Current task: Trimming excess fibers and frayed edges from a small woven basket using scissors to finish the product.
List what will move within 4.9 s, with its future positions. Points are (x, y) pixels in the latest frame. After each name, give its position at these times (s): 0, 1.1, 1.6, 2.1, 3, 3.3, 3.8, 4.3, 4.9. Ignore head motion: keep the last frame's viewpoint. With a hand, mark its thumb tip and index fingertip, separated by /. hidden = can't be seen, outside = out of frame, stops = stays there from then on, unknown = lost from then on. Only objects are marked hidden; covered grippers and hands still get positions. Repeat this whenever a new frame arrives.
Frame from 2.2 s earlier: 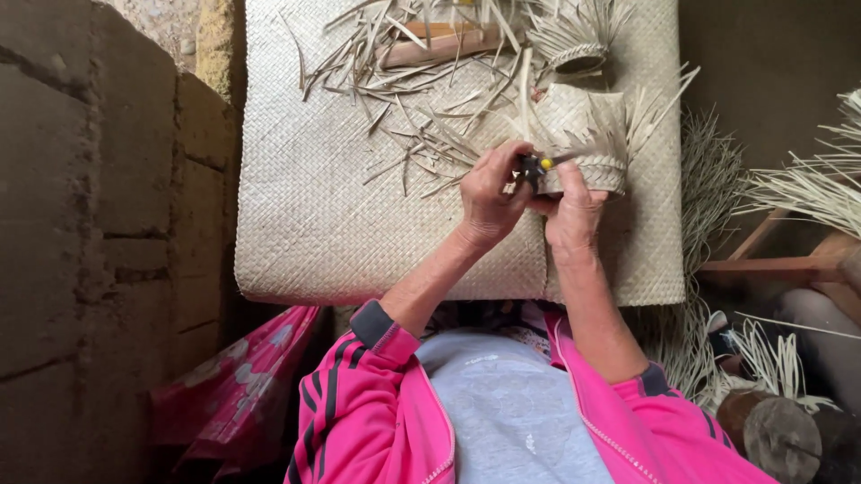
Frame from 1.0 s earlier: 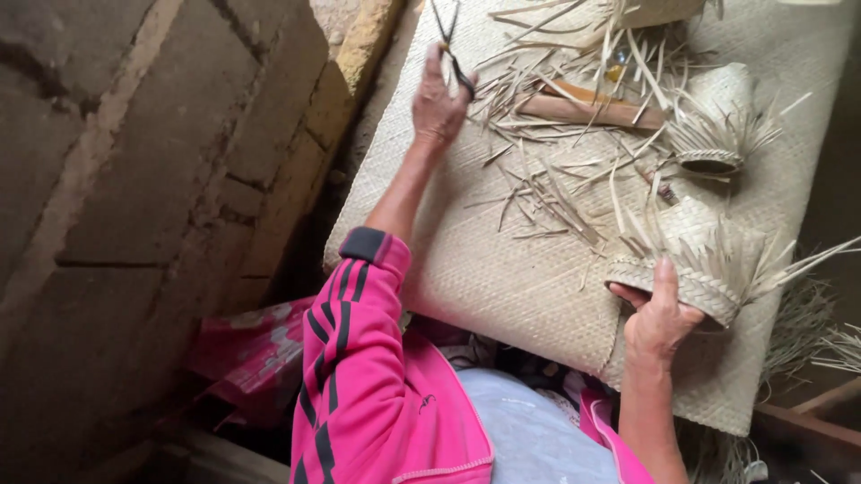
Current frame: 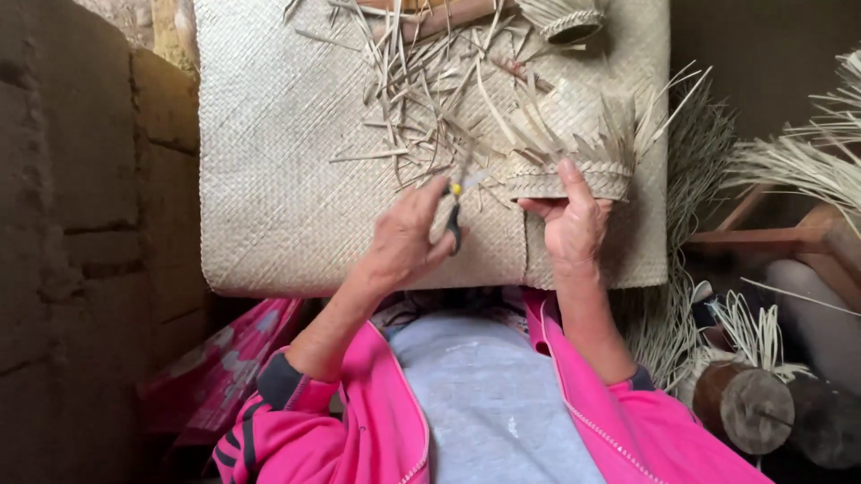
black-handled scissors: (455, 192) (494, 185) (490, 186) (489, 184) (509, 178) (511, 174) (507, 149) (502, 145) (500, 153)
small woven basket with frayed fibers: (576, 148) (585, 141) (590, 138) (589, 138) (572, 141) (574, 140) (568, 118) stops
left hand: (461, 234)/(448, 181) (463, 211)/(475, 167) (457, 209)/(472, 168) (457, 207)/(471, 168) (477, 207)/(486, 179) (484, 197)/(487, 182) (489, 182)/(488, 176) (480, 184)/(479, 180) (486, 196)/(481, 186)
right hand: (567, 155)/(570, 156) (572, 153)/(569, 160) (587, 152)/(577, 169) (583, 152)/(574, 170) (548, 175)/(554, 160) (546, 156)/(552, 160) (534, 139)/(540, 133) (525, 132)/(530, 131) (528, 143)/(539, 130)

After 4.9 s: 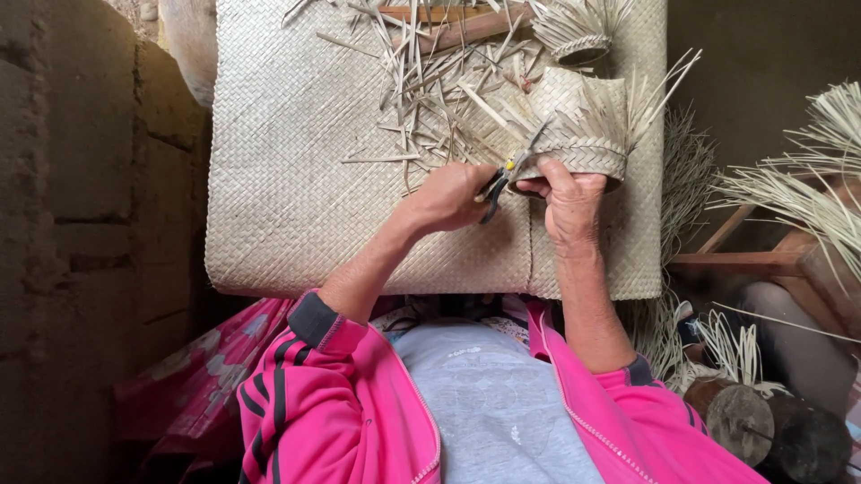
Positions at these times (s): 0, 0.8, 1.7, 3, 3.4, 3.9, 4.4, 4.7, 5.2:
black-handled scissors: (507, 167) (510, 160) (485, 110) (505, 123) (493, 130) (548, 193) (519, 142) (516, 143) (542, 210)
small woven basket with frayed fibers: (576, 129) (573, 131) (567, 131) (575, 154) stops
left hand: (492, 207)/(488, 198) (483, 183)/(486, 178) (513, 133)/(492, 108) (540, 158)/(530, 134) (533, 167)/(509, 131) (535, 187)/(539, 160) (535, 163)/(523, 134) (535, 161)/(519, 134) (528, 195)/(541, 177)
right hand: (537, 157)/(548, 146) (540, 157)/(552, 146) (508, 166)/(520, 145) (552, 186)/(541, 194) (542, 186)/(533, 197) (547, 159)/(544, 169) (545, 173)/(533, 189) (542, 166)/(539, 179) (547, 175)/(540, 184)

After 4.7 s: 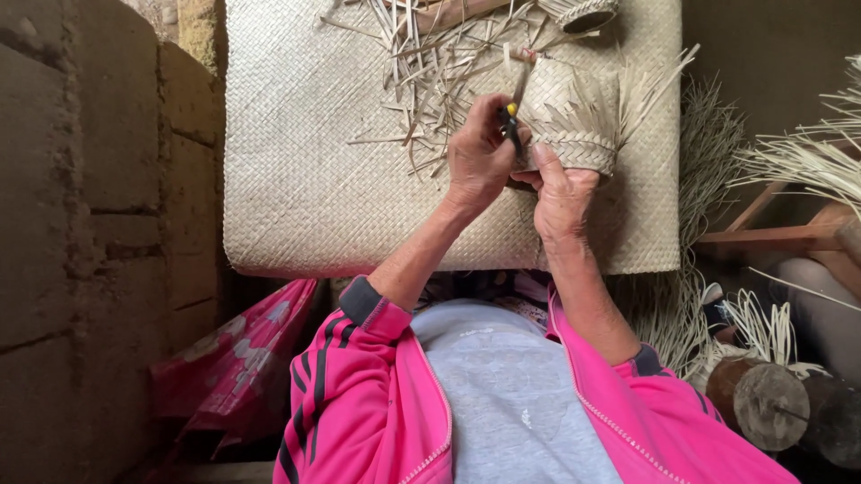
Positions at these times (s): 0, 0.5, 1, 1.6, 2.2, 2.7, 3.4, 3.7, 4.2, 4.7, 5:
black-handled scissors: (511, 110) (541, 177) (463, 172) (485, 164) (500, 154) (507, 152) (504, 136) (467, 105) (485, 78) (521, 126) (528, 120)
small woven basket with frayed fibers: (569, 118) (573, 116) (572, 122) (574, 120) (570, 118) (568, 117) (564, 97) (564, 100) (554, 97) (583, 97) (575, 106)
left hand: (532, 128)/(513, 101) (526, 164)/(538, 143) (440, 197)/(435, 187) (454, 189)/(455, 170) (471, 172)/(472, 160) (476, 176)/(480, 168) (474, 169)/(479, 163) (485, 149)/(483, 127) (518, 115)/(493, 79) (522, 133)/(514, 101) (517, 137)/(516, 105)
right hand: (538, 132)/(536, 146) (549, 145)/(543, 155) (559, 142)/(557, 157) (559, 142)/(556, 160) (555, 145)/(551, 157) (543, 147)/(544, 152) (537, 116)/(534, 129) (536, 128)/(554, 111) (521, 132)/(533, 121) (534, 116)/(539, 105) (524, 128)/(551, 109)

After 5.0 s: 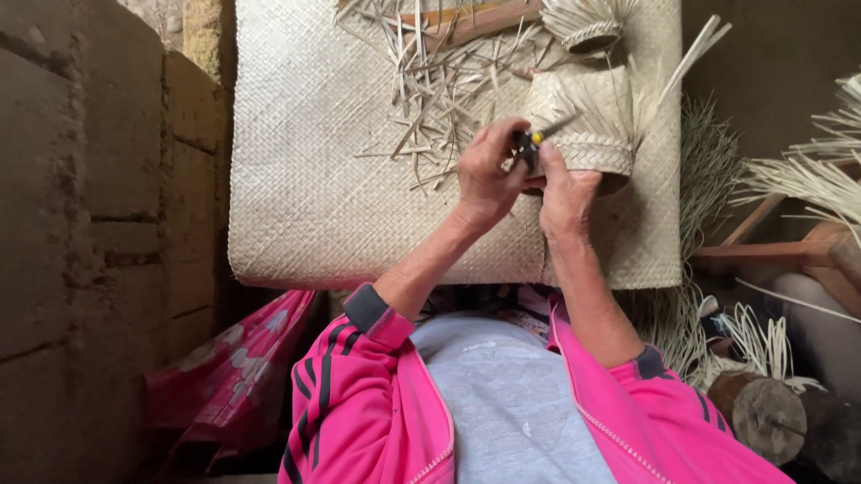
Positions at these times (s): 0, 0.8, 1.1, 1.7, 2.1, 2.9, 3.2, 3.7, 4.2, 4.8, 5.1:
black-handled scissors: (535, 138) (479, 179) (482, 170) (507, 163) (509, 161) (514, 157) (510, 154) (484, 114) (497, 104) (534, 146) (530, 143)
left hand: (524, 154)/(525, 123) (451, 209)/(450, 195) (449, 197)/(452, 181) (478, 176)/(481, 164) (479, 170)/(482, 164) (487, 182)/(488, 177) (483, 180)/(484, 177) (516, 157)/(504, 127) (529, 137)/(508, 104) (534, 150)/(529, 123) (538, 148)/(530, 126)
right hand: (530, 146)/(557, 128) (577, 150)/(577, 153) (574, 144)/(571, 156) (575, 158)/(571, 163) (575, 159)/(568, 164) (561, 155)/(560, 156) (555, 149)/(552, 153) (557, 145)/(555, 149) (536, 146)/(540, 145) (554, 139)/(538, 166) (550, 136)/(540, 152)

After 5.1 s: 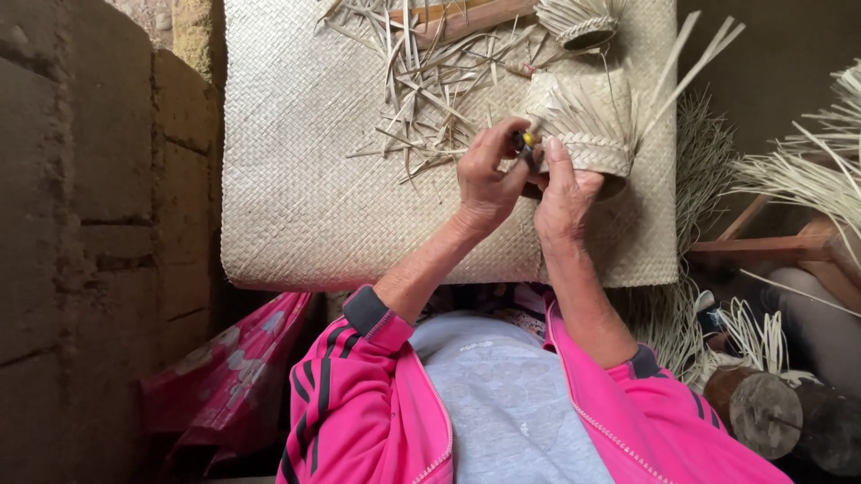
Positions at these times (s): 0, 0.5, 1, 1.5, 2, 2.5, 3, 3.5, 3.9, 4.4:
black-handled scissors: (527, 140) (488, 111) (484, 167) (481, 161) (503, 158) (511, 157) (509, 145) (490, 82) (503, 87) (512, 115)
left hand: (536, 145)/(527, 123) (519, 123)/(497, 103) (468, 194)/(468, 175) (454, 177)/(452, 166) (472, 178)/(476, 163) (480, 178)/(482, 170) (484, 172)/(482, 170) (520, 125)/(505, 85) (529, 121)/(506, 92) (544, 134)/(520, 102)
right hand: (547, 132)/(538, 149) (553, 150)/(552, 154) (585, 142)/(573, 153) (574, 144)/(568, 151) (572, 148)/(566, 150) (562, 153)/(561, 148) (557, 132)/(556, 126) (548, 138)/(559, 126) (543, 132)/(571, 112) (561, 116)/(547, 129)

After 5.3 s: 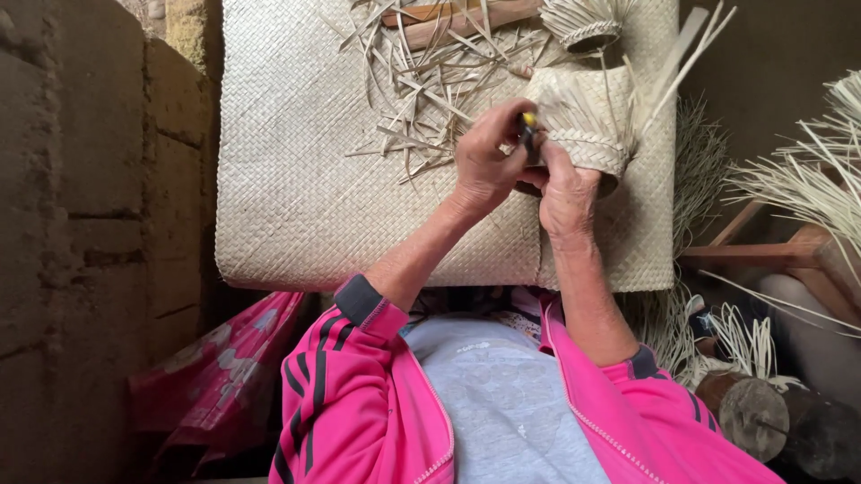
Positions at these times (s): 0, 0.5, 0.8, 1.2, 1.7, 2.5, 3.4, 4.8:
black-handled scissors: (527, 122) (471, 161) (478, 156) (491, 155) (505, 153) (499, 143) (513, 85) (532, 120)
small woven basket with frayed fibers: (579, 126) (582, 129) (581, 131) (577, 132) (572, 129) (571, 113) (570, 111) (594, 126)
left hand: (545, 131)/(536, 105) (448, 187)/(444, 170) (445, 185)/(444, 168) (455, 179)/(463, 157) (474, 170)/(477, 160) (487, 188)/(480, 176) (525, 123)/(511, 84) (550, 140)/(539, 109)
right hand: (537, 130)/(538, 131) (561, 148)/(573, 135) (557, 161)/(565, 154) (554, 158)/(567, 142) (543, 158)/(558, 137) (535, 136)/(551, 115) (542, 125)/(548, 117) (553, 150)/(552, 150)

